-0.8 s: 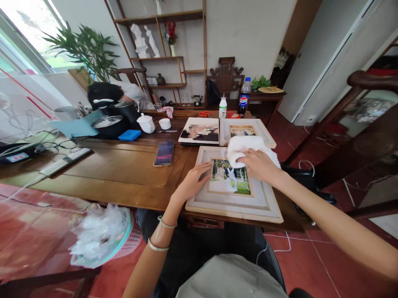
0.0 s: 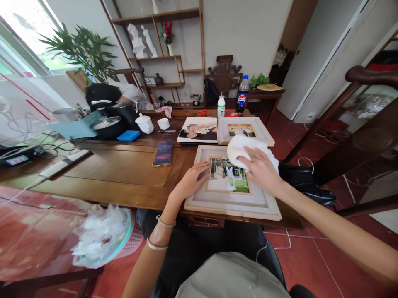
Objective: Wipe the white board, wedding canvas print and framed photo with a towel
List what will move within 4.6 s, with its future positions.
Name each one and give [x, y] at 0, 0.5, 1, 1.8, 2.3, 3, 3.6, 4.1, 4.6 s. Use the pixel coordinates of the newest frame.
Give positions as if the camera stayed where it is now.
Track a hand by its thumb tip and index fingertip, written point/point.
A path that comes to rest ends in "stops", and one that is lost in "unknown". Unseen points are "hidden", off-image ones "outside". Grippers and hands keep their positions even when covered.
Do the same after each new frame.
white towel: [250, 153] [249, 183] [252, 176] [244, 177] [248, 149] [248, 162] [229, 188] [267, 186] [256, 153]
right hand: [250, 170]/[235, 160] [250, 203]/[229, 196] [255, 195]/[237, 188] [247, 198]/[225, 193] [251, 166]/[236, 160] [246, 179]/[229, 172] [210, 205]/[203, 199] [271, 211]/[249, 205] [254, 169]/[241, 162]

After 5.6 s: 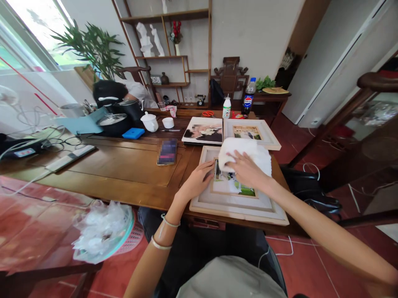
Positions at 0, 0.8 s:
white towel: [245, 156] [255, 153]
right hand: [242, 172]/[226, 165] [253, 169]/[238, 160]

